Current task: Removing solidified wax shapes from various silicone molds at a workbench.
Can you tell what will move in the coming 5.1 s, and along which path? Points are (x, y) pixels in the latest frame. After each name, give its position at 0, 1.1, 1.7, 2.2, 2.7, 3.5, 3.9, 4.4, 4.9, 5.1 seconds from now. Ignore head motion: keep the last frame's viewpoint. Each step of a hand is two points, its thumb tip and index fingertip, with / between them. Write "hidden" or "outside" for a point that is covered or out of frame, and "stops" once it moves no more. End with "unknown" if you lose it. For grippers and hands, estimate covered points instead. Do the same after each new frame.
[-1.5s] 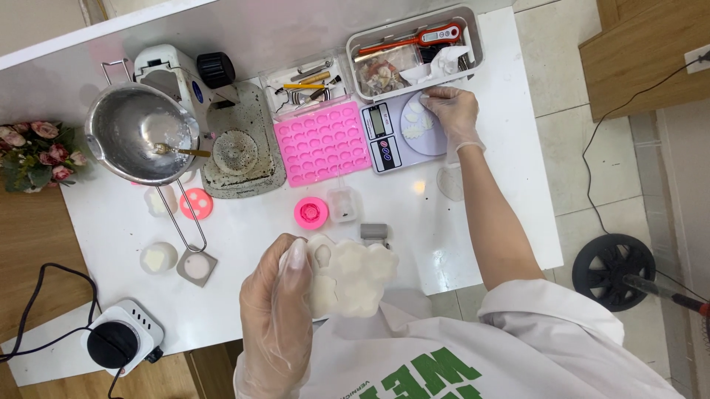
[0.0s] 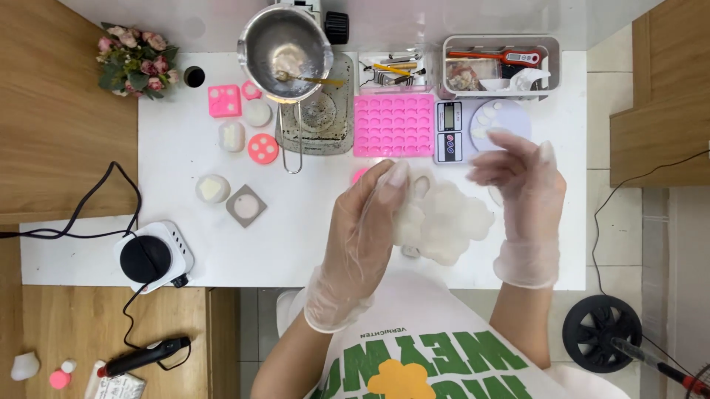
white flower-shaped silicone mold: (440, 219) (303, 224) (323, 238) (276, 245) (309, 234) (279, 231) (281, 232) (280, 236) (286, 241) (289, 242)
left hand: (397, 178)/(416, 204) (233, 269)/(257, 232) (296, 313)/(248, 220) (251, 246)/(281, 211) (289, 235)/(297, 223) (287, 222)/(288, 214) (294, 223)/(290, 216) (298, 231)/(293, 223) (308, 238)/(301, 228) (315, 240)/(305, 231)
right hand: (550, 141)/(495, 134) (345, 266)/(363, 193) (340, 296)/(386, 227) (334, 277)/(335, 254) (349, 212)/(343, 204) (310, 227)/(302, 213) (307, 230)/(306, 211) (310, 235)/(306, 197) (318, 240)/(315, 197) (323, 239)/(320, 199)

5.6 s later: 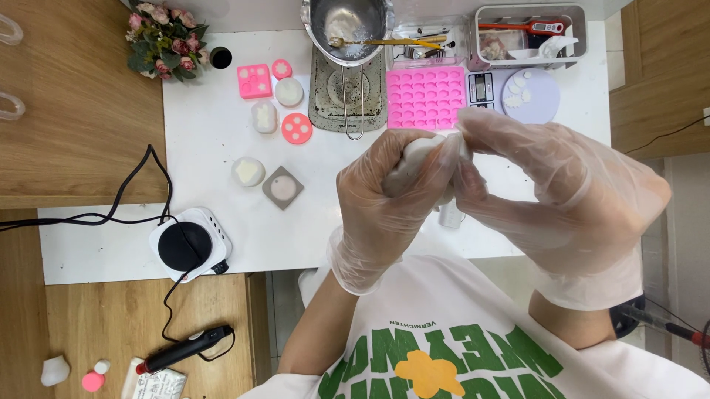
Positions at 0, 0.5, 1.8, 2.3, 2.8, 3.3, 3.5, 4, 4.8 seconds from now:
white flower-shaped silicone mold: (425, 163) (428, 165) (434, 165) (433, 165) (436, 161) (427, 150) (434, 147) (461, 136) (459, 119)
small white wax petal: hidden hidden hidden hidden (483, 138) (466, 130) (470, 129) (478, 133) (520, 87)
left hand: (454, 161)/(443, 151) (459, 161)/(446, 151) (462, 159)/(450, 152) (461, 158)/(451, 150) (454, 149)/(448, 146) (435, 136)/(432, 128) (444, 127)/(441, 127) (473, 111)/(464, 124) (463, 96)/(456, 108)
right hand: (459, 165)/(471, 116) (458, 168)/(475, 126) (468, 159)/(480, 128) (467, 163)/(483, 126) (489, 156)/(499, 109) (466, 155)/(486, 102) (476, 153)/(488, 108) (478, 138)/(489, 119) (524, 84)/(526, 87)

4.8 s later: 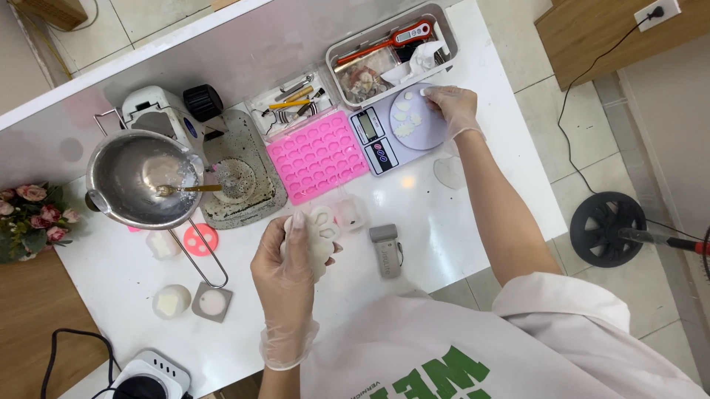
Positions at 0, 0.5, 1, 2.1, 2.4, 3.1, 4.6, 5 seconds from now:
white flower-shaped silicone mold: (314, 239) (308, 237) (307, 252) outside outside outside outside outside
small white wax petal: (425, 93) (426, 95) (411, 107) stops
left hand: (302, 221)/(312, 220) (278, 224)/(305, 207) (292, 281)/(289, 221) outside outside outside outside outside
right hand: (425, 92)/(430, 93) (434, 89)/(437, 89) (452, 150)/(446, 151) outside/(363, 388) outside outside outside outside

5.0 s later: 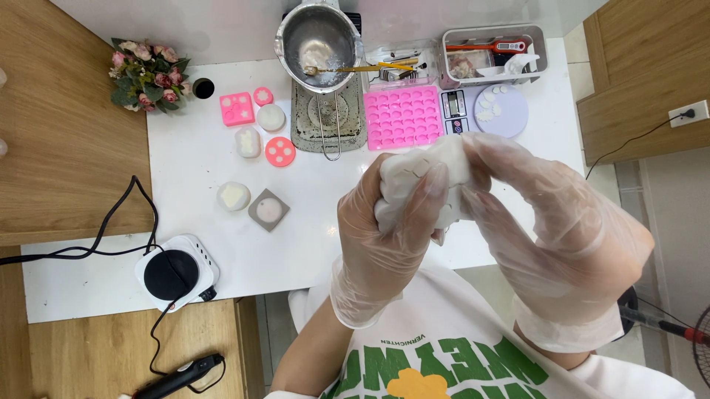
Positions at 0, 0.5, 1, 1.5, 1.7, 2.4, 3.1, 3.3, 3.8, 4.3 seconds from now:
white flower-shaped silicone mold: (425, 186) (419, 163) (404, 139) (405, 162) (402, 175) (391, 143) (437, 152) (445, 161) (458, 179) (466, 162)
left hand: (444, 185)/(434, 176) (421, 164)/(422, 159) (364, 142)/(410, 140) (367, 149)/(396, 147) (400, 152)/(406, 158) (381, 135)/(391, 128) (424, 147)/(436, 183) (365, 158)/(422, 193) (390, 177)/(452, 170) (418, 168)/(462, 170)
right hand: (461, 184)/(486, 141) (450, 176)/(479, 127) (437, 135)/(427, 125) (436, 140)/(424, 141) (421, 141)/(407, 151) (420, 128)/(404, 133) (481, 101)/(462, 145) (515, 118)/(487, 128) (539, 133)/(512, 168) (534, 117)/(492, 137)

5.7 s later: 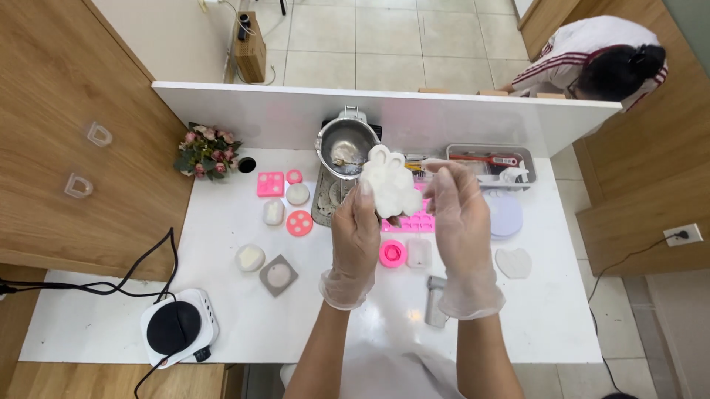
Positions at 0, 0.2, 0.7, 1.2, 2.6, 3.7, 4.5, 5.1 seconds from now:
white flower-shaped silicone mold: (389, 183) (410, 204) (444, 207) (441, 215) (417, 196) (421, 202) (425, 238) (414, 249)
left hand: (365, 190)/(386, 211) (385, 203)/(398, 222) (437, 245)/(435, 220) (436, 252)/(437, 221) (421, 230)/(417, 207) (423, 241)/(418, 208) (416, 227)/(422, 219) (413, 225)/(416, 227)
right hand: (442, 174)/(426, 163) (440, 178)/(424, 185) (489, 198)/(480, 200) (483, 200)/(472, 206) (465, 200)/(449, 196) (436, 237)/(464, 195) (465, 239)/(458, 238) (459, 241)/(444, 246)

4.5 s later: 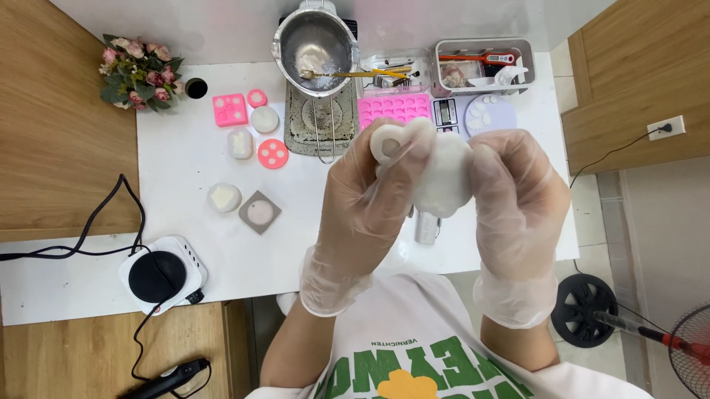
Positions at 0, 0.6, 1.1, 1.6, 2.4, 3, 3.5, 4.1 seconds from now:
white flower-shaped silicone mold: (429, 166) (417, 182) (419, 186) (418, 187) (385, 169) (369, 159) stops
left hand: (421, 154)/(427, 143) (418, 154)/(421, 155) (413, 150)/(420, 164) (406, 147)/(411, 175) (374, 138)/(387, 146) (359, 131)/(376, 140) (367, 131)/(377, 147) (383, 139)/(377, 143)
right hand: (480, 162)/(470, 161) (472, 167)/(453, 174) (477, 169)/(456, 171) (474, 164)/(455, 169) (417, 135)/(423, 126) (404, 151)/(417, 121) (395, 156)/(408, 118) (392, 155)/(403, 114)

